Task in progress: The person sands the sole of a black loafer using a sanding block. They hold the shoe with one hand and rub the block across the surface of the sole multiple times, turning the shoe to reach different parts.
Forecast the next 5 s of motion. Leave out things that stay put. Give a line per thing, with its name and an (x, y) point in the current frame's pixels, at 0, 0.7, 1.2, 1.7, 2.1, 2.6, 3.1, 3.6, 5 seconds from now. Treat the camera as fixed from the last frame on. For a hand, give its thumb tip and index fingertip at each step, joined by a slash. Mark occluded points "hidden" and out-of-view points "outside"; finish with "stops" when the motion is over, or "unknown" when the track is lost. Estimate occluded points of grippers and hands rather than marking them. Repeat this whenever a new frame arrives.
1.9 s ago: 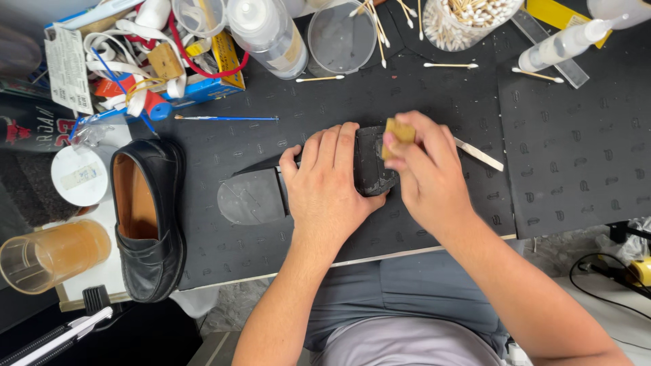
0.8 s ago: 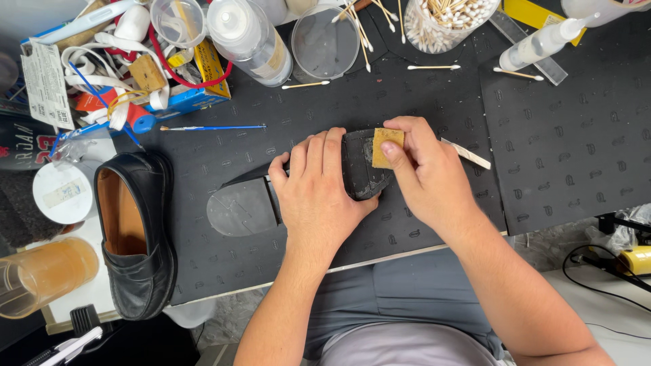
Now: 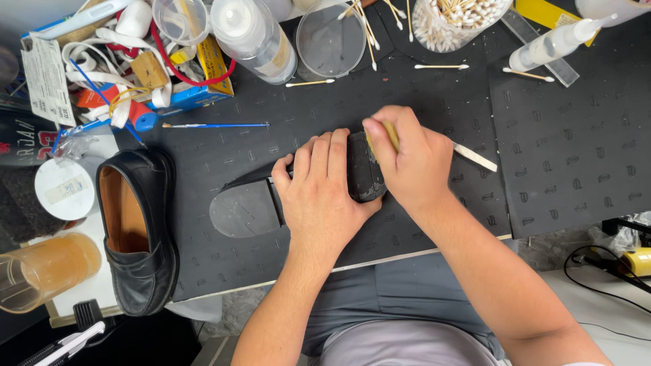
tan sanding block: (381, 139) (389, 178) (397, 179) (400, 176) (389, 163) (383, 169) (386, 184) (384, 179) (395, 172)
right hand: (369, 128)/(379, 126) (375, 154)/(382, 154) (378, 154)/(387, 154) (384, 150)/(391, 152) (380, 144)/(389, 148) (372, 148)/(378, 150) (372, 160)/(380, 162) (370, 153)/(379, 157) (383, 148)/(391, 152)

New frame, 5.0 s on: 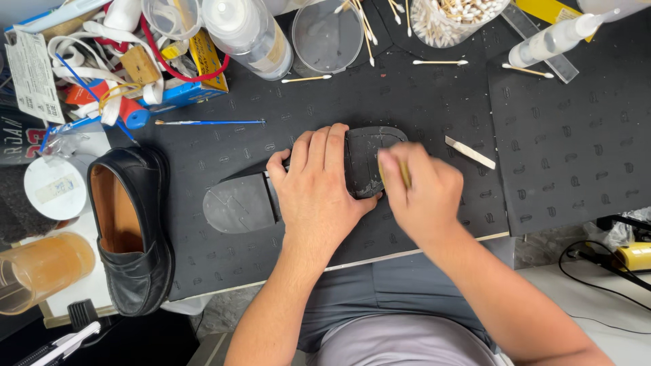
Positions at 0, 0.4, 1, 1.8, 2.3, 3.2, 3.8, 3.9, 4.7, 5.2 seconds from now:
black loafer with worn sole: (306, 182) (306, 182) (313, 184) (312, 183) (312, 185) (309, 182) (309, 182) (309, 182) (313, 189) (338, 187)
tan sanding block: (397, 171) (391, 133) (398, 180) (379, 130) (429, 191) (446, 172) (447, 169) (448, 168) (439, 170) (433, 205)
left hand: (371, 190)/(341, 127) (373, 194)/(344, 127) (376, 194)/(347, 128) (376, 195)/(348, 129) (379, 202)/(374, 122) (387, 120)/(373, 118) (381, 114)/(371, 108) (390, 129)/(378, 117) (340, 227)/(310, 153) (326, 234)/(337, 179)
right hand: (385, 145)/(393, 149) (380, 118)/(389, 123) (377, 157)/(392, 161) (361, 122)/(376, 125) (423, 181)/(432, 171) (454, 168)/(458, 159) (451, 168)/(457, 157) (452, 167)/(458, 156) (438, 176)/(453, 150) (435, 203)/(432, 188)

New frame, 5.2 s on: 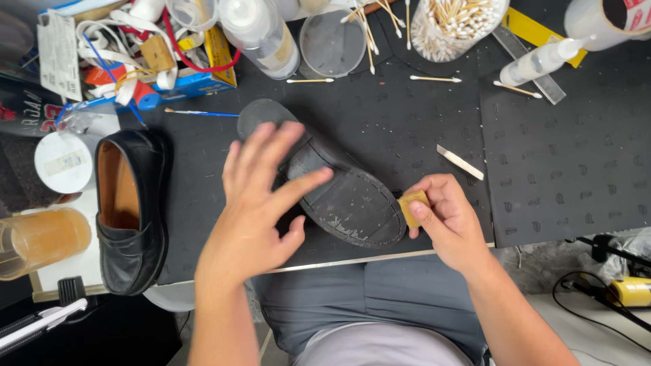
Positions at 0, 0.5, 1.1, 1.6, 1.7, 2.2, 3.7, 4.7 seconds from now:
black loafer with worn sole: (320, 178) (310, 186) (307, 185) (305, 182) stops
tan sanding block: (413, 207) (403, 215) (356, 173) (353, 172) (351, 170) (354, 177) (360, 175) (366, 186)
left hand: (308, 224)/(318, 167) (336, 184)/(290, 142) (333, 174)/(321, 160) (326, 171)/(321, 163) stops
right hand: (415, 205)/(413, 191) (406, 208)/(401, 195) (343, 169)/(353, 165) (341, 164)/(351, 163) (340, 162)/(350, 161) (345, 162)/(353, 163) (350, 166)/(358, 167) (355, 176)/(363, 178)

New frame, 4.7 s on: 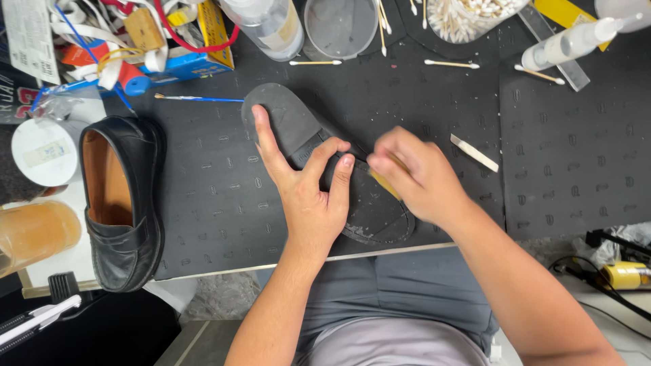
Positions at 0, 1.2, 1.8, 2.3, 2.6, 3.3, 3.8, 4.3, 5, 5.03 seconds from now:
tan sanding block: (388, 176) (386, 164) (374, 154) (393, 180) (404, 204) (408, 223) (450, 216) (439, 242) (424, 237) (423, 236)
left hand: (352, 155)/(346, 148) (355, 154)/(347, 145) (355, 152)/(348, 143) (354, 152)/(348, 142) (351, 152)/(347, 144) (346, 153)/(343, 144) (354, 181)/(348, 159) (425, 235)/(433, 216) (406, 217)/(403, 213) (403, 216)/(402, 212)
right hand: (377, 164)/(384, 167) (373, 154)/(382, 155) (367, 146)/(374, 148) (381, 168)/(390, 166) (395, 189)/(405, 187) (402, 214)/(413, 209) (464, 185)/(442, 192) (450, 205)/(418, 244) (417, 255)/(392, 233) (419, 255)/(392, 235)

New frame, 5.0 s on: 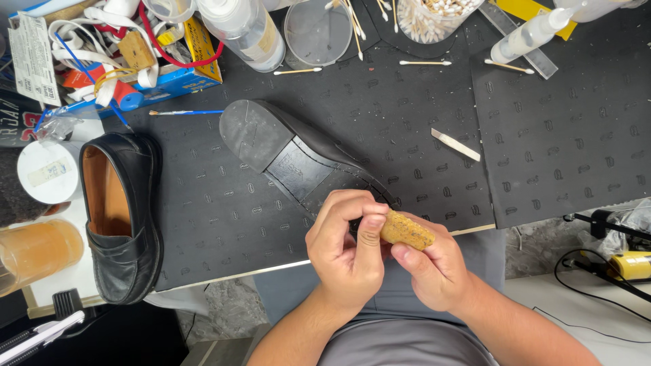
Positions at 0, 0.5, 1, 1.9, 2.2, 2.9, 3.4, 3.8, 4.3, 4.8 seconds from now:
tan sanding block: (407, 231) (409, 222) (421, 204) (439, 170) (442, 175) (416, 213) (420, 220) (414, 218) (418, 222) (433, 207)
left hand: (380, 210)/(379, 206) (331, 187)/(346, 191) (404, 194)/(400, 180) (312, 37)/(297, 9) (348, 178)/(365, 162) (363, 273)/(349, 264) (405, 227)/(388, 220) (400, 219)/(387, 214) (387, 216)/(375, 210) (411, 214)/(406, 198)
right hand: (403, 249)/(378, 232) (415, 240)/(381, 239) (407, 216)/(390, 201) (433, 180)/(426, 183) (434, 183)/(431, 177) (420, 227)/(432, 187) (412, 242)/(429, 205) (410, 227)/(423, 206) (423, 235)/(423, 205) (427, 228)/(442, 192)

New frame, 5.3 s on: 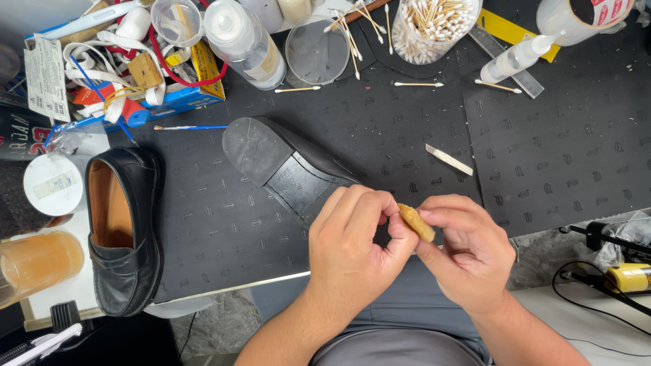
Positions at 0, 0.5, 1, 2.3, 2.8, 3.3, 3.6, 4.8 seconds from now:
black loafer with worn sole: (307, 187) (307, 187) (307, 187) (309, 183) (314, 169) stops
tan sanding block: (415, 222) (428, 209) (429, 214) (411, 205) (376, 183) (388, 194) (372, 185) (378, 216)
left hand: (397, 217)/(390, 214) (385, 217)/(382, 216) (404, 226)/(411, 207) (300, 155)/(228, 115) (310, 152)/(241, 103) (309, 144)/(242, 108) (308, 145)/(243, 110) (307, 149)/(241, 114)
right hand: (414, 238)/(425, 212) (435, 225)/(438, 191) (439, 221)/(433, 193) (394, 222)/(404, 187) (361, 176)/(370, 168) (362, 190)/(377, 184) (357, 176)/(370, 176) (356, 212)/(374, 206)

